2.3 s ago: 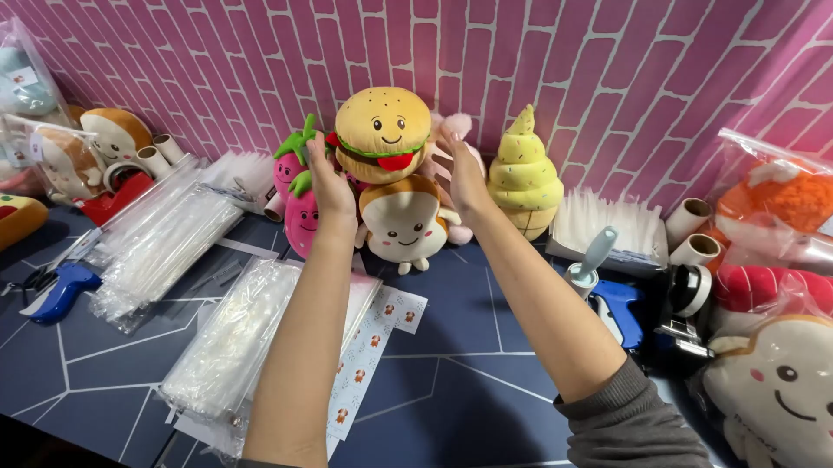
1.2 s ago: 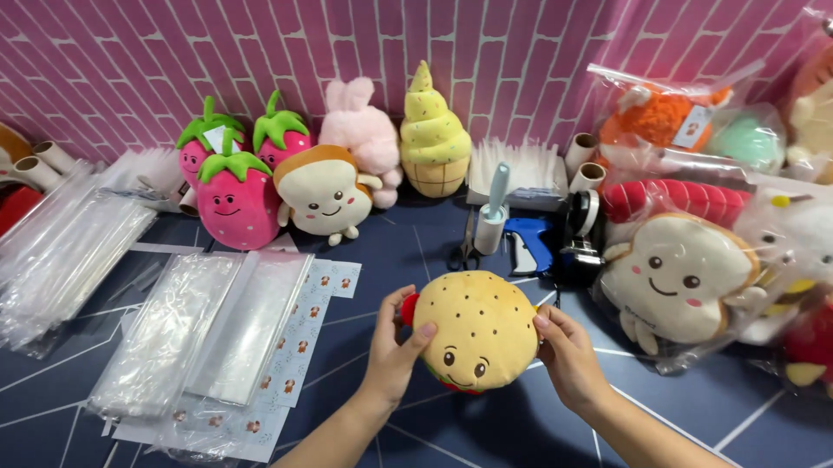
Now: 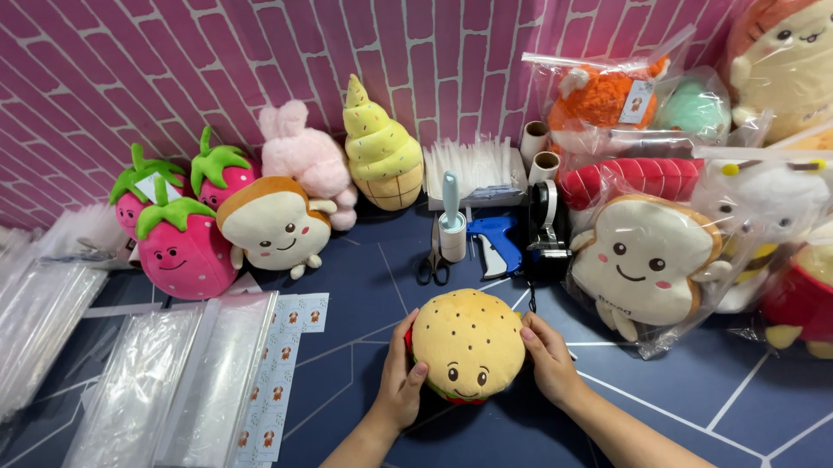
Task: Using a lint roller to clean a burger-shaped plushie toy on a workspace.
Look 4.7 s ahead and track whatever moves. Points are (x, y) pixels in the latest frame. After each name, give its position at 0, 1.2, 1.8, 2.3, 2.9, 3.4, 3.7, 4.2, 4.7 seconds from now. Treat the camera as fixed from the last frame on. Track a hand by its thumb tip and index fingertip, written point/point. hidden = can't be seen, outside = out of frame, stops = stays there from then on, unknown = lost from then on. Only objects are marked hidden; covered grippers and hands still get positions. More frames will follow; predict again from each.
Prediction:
burger plushie: (466, 344) (463, 352) (459, 352) (459, 349) (454, 355) (444, 344) (445, 337) (439, 325) (438, 339)
lint roller with light blue handle: (452, 226) (452, 226) (451, 231) (485, 259) (502, 333) (517, 311) (469, 403) (487, 363) (509, 328)
left hand: (425, 362)/(416, 312) (437, 379)/(401, 298) (430, 370)/(424, 313) (426, 366)/(423, 315) (396, 332)/(424, 318) (378, 331)/(405, 310) (380, 332)/(405, 317) (381, 324)/(406, 310) (378, 322)/(405, 312)
right hand: (524, 328)/(529, 345) (518, 334)/(537, 357) (449, 197)/(457, 194) (529, 280)/(526, 270) (543, 358)/(542, 353) (554, 345)/(555, 338) (518, 415)/(518, 405) (519, 382)/(523, 379) (534, 359)/(545, 367)

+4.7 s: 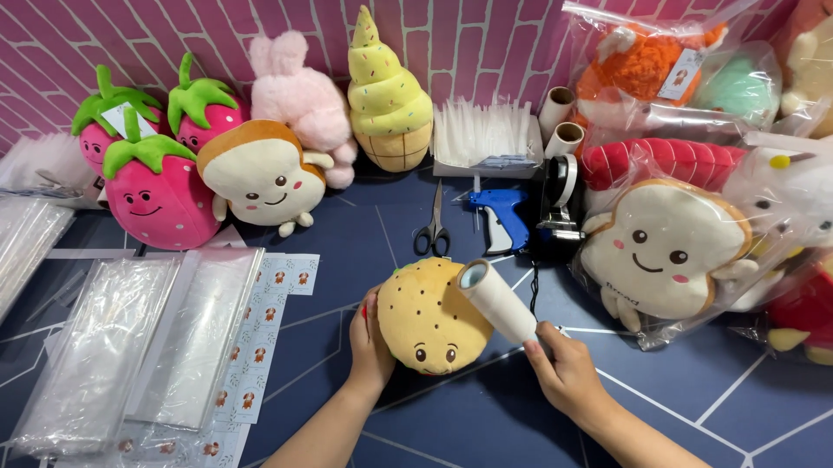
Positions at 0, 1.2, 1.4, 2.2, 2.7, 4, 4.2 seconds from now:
burger plushie: (433, 316) (432, 312) (438, 308) (437, 311) (445, 326) (443, 324) (455, 322)
lint roller with light blue handle: (505, 308) (499, 324) (476, 372) (512, 347) (479, 411) (519, 304) (526, 305)
left hand: (371, 294)/(400, 284) (375, 293)/(400, 284) (372, 293)/(398, 285) (376, 297)/(403, 289) (378, 295)/(409, 296) (397, 318)/(408, 283) (421, 341)/(419, 284)
right hand: (530, 343)/(539, 351) (531, 351)/(538, 349) (516, 384)/(519, 377) (560, 376)/(560, 358) (525, 429)/(535, 423) (543, 344)/(545, 357) (546, 346)/(541, 354)

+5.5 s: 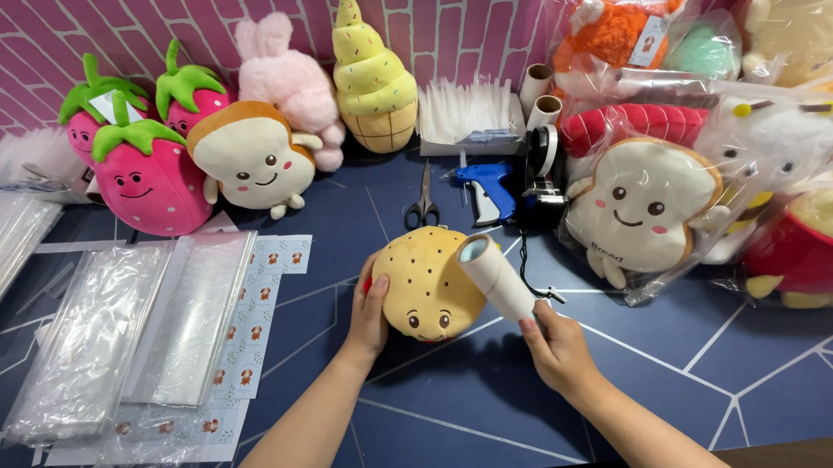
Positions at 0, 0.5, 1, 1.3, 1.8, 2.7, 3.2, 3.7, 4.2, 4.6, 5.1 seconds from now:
burger plushie: (428, 283) (429, 293) (432, 299) (436, 308) (422, 311) (430, 309) (435, 305) (429, 305) (427, 268) (422, 277) (412, 273)
lint roller with light blue handle: (502, 285) (505, 320) (470, 374) (522, 287) (494, 347) (499, 301) (509, 288) (491, 302) (433, 320) (490, 238) (495, 264)
left hand: (386, 277)/(396, 251) (378, 283)/(400, 260) (377, 281)/(385, 243) (379, 285)/(397, 260) (376, 297)/(393, 272) (395, 298)/(396, 266) (397, 295)/(390, 259) (391, 280)/(393, 246) (362, 257)/(384, 239) (356, 255)/(380, 239) (352, 251)/(373, 241)
right hand: (526, 320)/(541, 335) (536, 342)/(533, 337) (511, 386)/(521, 382) (554, 345)/(561, 320) (540, 399)/(531, 377) (542, 357)/(535, 339) (554, 346)/(547, 327) (538, 352)/(532, 333) (489, 347)/(476, 332) (525, 277)/(520, 267) (526, 295)/(527, 292)

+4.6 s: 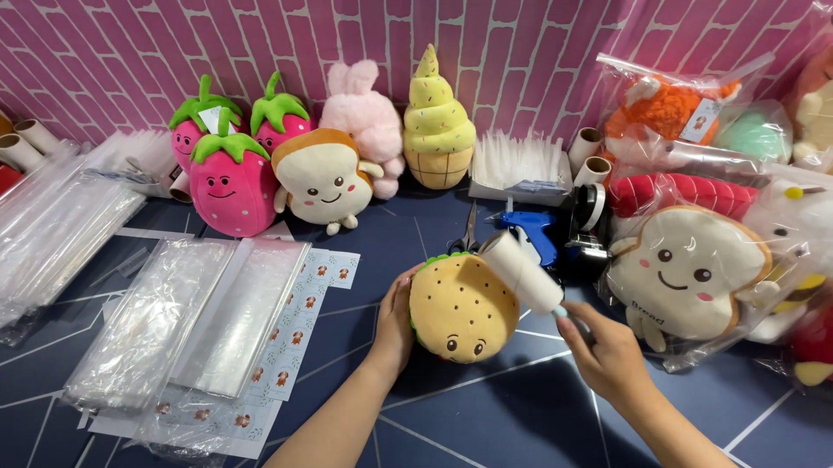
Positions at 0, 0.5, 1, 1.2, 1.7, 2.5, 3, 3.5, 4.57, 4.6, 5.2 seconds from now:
burger plushie: (463, 307) (452, 303) (447, 297) (439, 292) (431, 300) (451, 299) (452, 304) (454, 302) (465, 319) (464, 320) (460, 313)
lint roller with light blue handle: (531, 281) (532, 307) (471, 381) (527, 319) (499, 344) (522, 298) (526, 309) (463, 375) (524, 300) (517, 306) (531, 294)
left hand: (407, 276)/(427, 266) (401, 273)/(419, 267) (401, 275)/(414, 267) (398, 270)/(414, 261) (393, 272)/(410, 263) (390, 277)/(406, 264) (397, 278)/(411, 263) (397, 277)/(412, 266) (421, 296)/(416, 275) (424, 298)/(417, 276) (410, 287)/(423, 269)
right hand: (562, 323)/(557, 313) (561, 342)/(561, 340) (514, 390)/(514, 379) (555, 352)/(556, 352) (530, 369)/(524, 359) (547, 342)/(549, 326) (554, 349)/(561, 331) (515, 394)/(505, 380) (551, 354)/(554, 335) (547, 355)/(548, 336) (558, 343)/(560, 326)

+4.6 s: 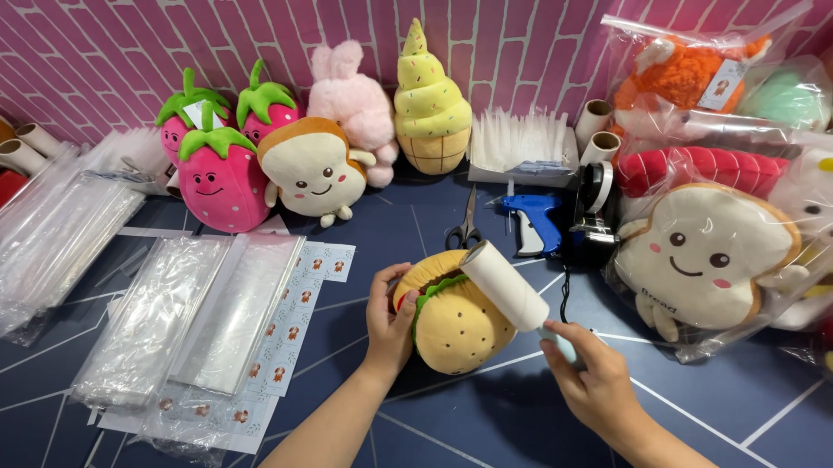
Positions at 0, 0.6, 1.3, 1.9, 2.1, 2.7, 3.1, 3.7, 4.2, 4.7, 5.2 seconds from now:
burger plushie: (457, 313) (453, 306) (450, 307) (449, 313) (440, 309) (431, 316) (465, 334) (465, 300) (456, 276) (474, 285) (470, 268)
lint roller with light blue handle: (515, 296) (531, 283) (540, 287) (459, 398) (515, 341) (503, 363) (532, 286) (544, 284) (482, 349) (554, 271) (489, 326)
left hand: (413, 292)/(409, 269) (397, 281)/(415, 260) (393, 269)/(407, 257) (397, 270)/(418, 269) (393, 268)/(415, 267) (387, 274)/(412, 270) (403, 275)/(439, 258) (413, 276)/(431, 266) (403, 277)/(416, 264) (441, 321)/(436, 264) (460, 318)/(428, 262)
right hand: (547, 347)/(548, 327) (560, 334)/(563, 316) (564, 337)/(556, 337) (506, 400)/(524, 398) (551, 365)/(553, 370) (537, 378)/(548, 380) (558, 320)/(559, 342) (566, 321)/(552, 328) (518, 367)/(536, 375) (561, 317)/(555, 320) (521, 360)/(518, 346)

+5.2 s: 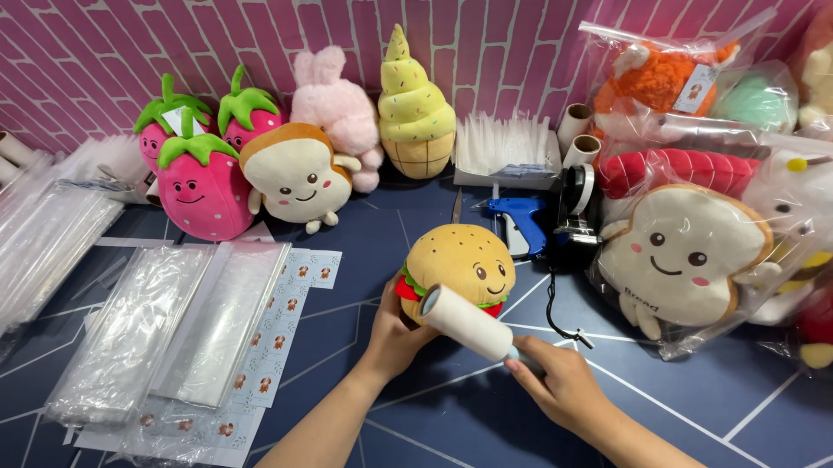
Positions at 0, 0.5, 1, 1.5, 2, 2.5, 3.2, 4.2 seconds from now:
burger plushie: (457, 272) (435, 265) (433, 267) (431, 262) (428, 263) (431, 262) (439, 275) (430, 272)
lint roller with light blue handle: (478, 329) (509, 290) (503, 298) (464, 350) (496, 297) (506, 319) (480, 348) (560, 305)
left hand: (448, 322)/(416, 267) (421, 296)/(409, 268) (418, 294)/(407, 266) (409, 288)/(404, 263) (409, 287)/(403, 265) (394, 284)/(401, 264) (380, 295)/(422, 271) (371, 289)/(414, 267)
right hand: (510, 363)/(507, 348) (529, 334)/(527, 328) (528, 340)/(524, 327) (503, 372)/(497, 357) (522, 334)/(524, 338) (532, 352)/(533, 350) (510, 369)/(514, 365) (569, 339)/(560, 343)

